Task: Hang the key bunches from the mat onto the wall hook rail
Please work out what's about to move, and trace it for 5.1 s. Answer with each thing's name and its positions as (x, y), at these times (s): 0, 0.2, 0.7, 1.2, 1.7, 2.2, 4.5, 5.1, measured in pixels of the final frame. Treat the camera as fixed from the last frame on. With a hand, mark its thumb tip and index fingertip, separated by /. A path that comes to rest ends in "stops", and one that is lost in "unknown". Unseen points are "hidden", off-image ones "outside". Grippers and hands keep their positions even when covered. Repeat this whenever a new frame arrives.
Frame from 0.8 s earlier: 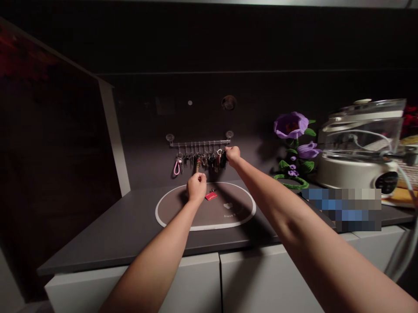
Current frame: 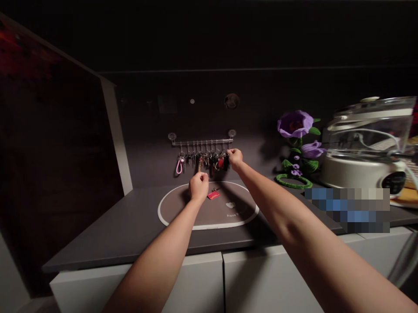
key with red tag: (213, 195) (213, 195) (213, 195) (213, 195) (212, 195) (215, 190) (231, 156) (231, 156)
left hand: (206, 174)/(209, 177) (206, 175)/(208, 178) (206, 177)/(209, 181) (208, 181)/(210, 184) (208, 184)/(210, 186) (208, 183)/(210, 185) (218, 183)/(211, 173) (198, 214)/(184, 177)
right hand: (228, 151)/(227, 152) (228, 153)/(227, 153) (225, 162)/(224, 162) (215, 189)/(218, 191) (214, 190)/(216, 192) (217, 182)/(216, 184) (232, 167)/(234, 160) (225, 203)/(230, 172)

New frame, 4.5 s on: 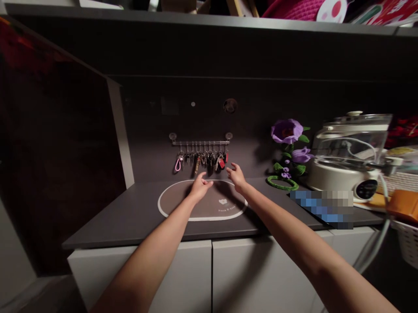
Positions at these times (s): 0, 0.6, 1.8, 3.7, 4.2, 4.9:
key bunch with pink loop strap: (179, 163) (179, 163) (190, 162) (186, 179) (175, 192) (165, 194)
black fob key bunch with red tag: (221, 163) (221, 163) (216, 161) (215, 181) (226, 194) (226, 194)
key bunch with brown strap: (197, 164) (197, 164) (198, 165) (187, 192) (179, 198) (179, 198)
dark metal key bunch: (204, 160) (204, 160) (204, 160) (200, 185) (194, 191) (194, 191)
key bunch with dark fob: (212, 162) (212, 162) (210, 161) (207, 187) (216, 189) (216, 189)
left hand: (213, 182)/(207, 172) (193, 208)/(182, 175) (191, 152)/(190, 155) (185, 171)/(187, 174) (178, 186)/(179, 179) (169, 171)/(167, 191)
right hand: (227, 168)/(229, 161) (217, 200)/(223, 173) (224, 148)/(220, 153) (214, 174)/(214, 177) (225, 182)/(221, 179) (211, 171)/(212, 192)

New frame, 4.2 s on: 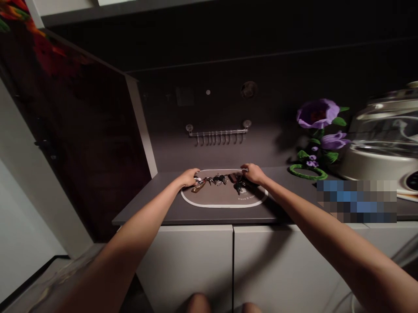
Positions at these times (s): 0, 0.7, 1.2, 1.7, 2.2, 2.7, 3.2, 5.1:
key bunch with pink loop strap: (196, 182) (189, 184) (181, 187) (181, 187) (194, 181) (193, 185) (193, 182) (192, 150)
left hand: (198, 176)/(199, 170) (189, 162)/(189, 181) (190, 167)/(191, 186) (197, 160)/(197, 165) (200, 175)/(202, 176) (199, 176)/(200, 178) (197, 168)/(198, 170) (186, 164)/(189, 166)
right hand: (244, 172)/(240, 169) (230, 161)/(232, 182) (232, 165)/(232, 184) unknown

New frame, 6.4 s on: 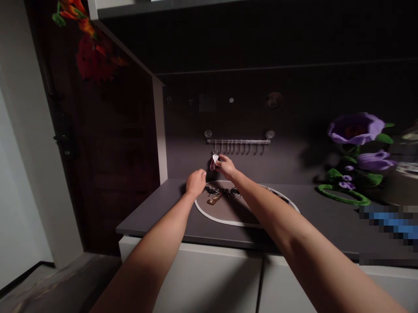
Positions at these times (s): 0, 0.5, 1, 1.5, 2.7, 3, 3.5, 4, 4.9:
small black-headed key bunch: (209, 189) (209, 189) (209, 189) (210, 190) (214, 181) (215, 181) (217, 182) (221, 179) (222, 154)
left hand: (204, 173)/(206, 175) (205, 176)/(207, 177) (205, 182)/(208, 183) (207, 185)/(207, 186) (215, 177)/(214, 178) (215, 176)/(213, 177) (218, 177)/(215, 178) (216, 176)/(215, 177) (212, 179)/(213, 183)
right hand: (216, 162)/(217, 154) (220, 172)/(219, 166) (220, 188)/(218, 188) (219, 190)/(217, 191) (218, 183)/(217, 181) (218, 180)/(217, 179) (218, 179)/(218, 180) (222, 175)/(222, 177) (224, 148)/(223, 150)

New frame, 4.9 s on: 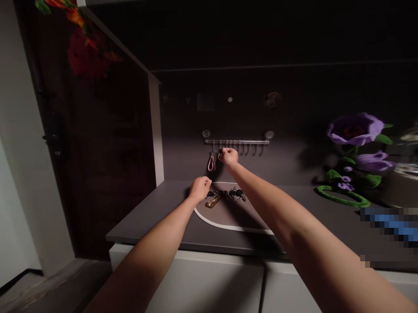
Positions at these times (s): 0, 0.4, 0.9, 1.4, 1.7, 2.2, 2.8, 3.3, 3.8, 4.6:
black and silver key bunch: (213, 194) (213, 194) (213, 194) (213, 194) (213, 194) (213, 194) (214, 195) (213, 193) (216, 189) (218, 185)
left hand: (210, 181)/(211, 185) (211, 181)/(212, 185) (210, 182)/(212, 185) (208, 181)/(210, 183) (208, 183)/(211, 185) (209, 188)/(209, 189) (211, 192)/(211, 192) (213, 186)/(212, 187) (215, 180)/(212, 180) (217, 181)/(214, 181)
right hand: (222, 148)/(222, 150) (222, 151)/(221, 153) (222, 154)/(222, 154) (223, 163)/(223, 161) (222, 175)/(221, 175) (220, 189)/(218, 190) (218, 190)/(217, 191) (218, 190)/(217, 191) (218, 183)/(215, 184) (219, 180)/(218, 180)

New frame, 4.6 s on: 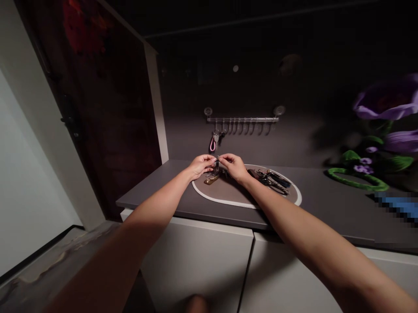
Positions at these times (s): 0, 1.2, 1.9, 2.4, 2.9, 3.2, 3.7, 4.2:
black and silver key bunch: (217, 163) (229, 137) stops
left hand: (217, 160)/(215, 160) (216, 164)/(216, 169) (216, 165)/(216, 169) (216, 165)/(215, 168) (215, 165)/(215, 167) (215, 167)/(215, 167) (216, 169)/(214, 171) (217, 170)/(215, 172)
right hand: (219, 159)/(218, 159) (234, 127)/(231, 130) (232, 130)/(230, 131) unknown

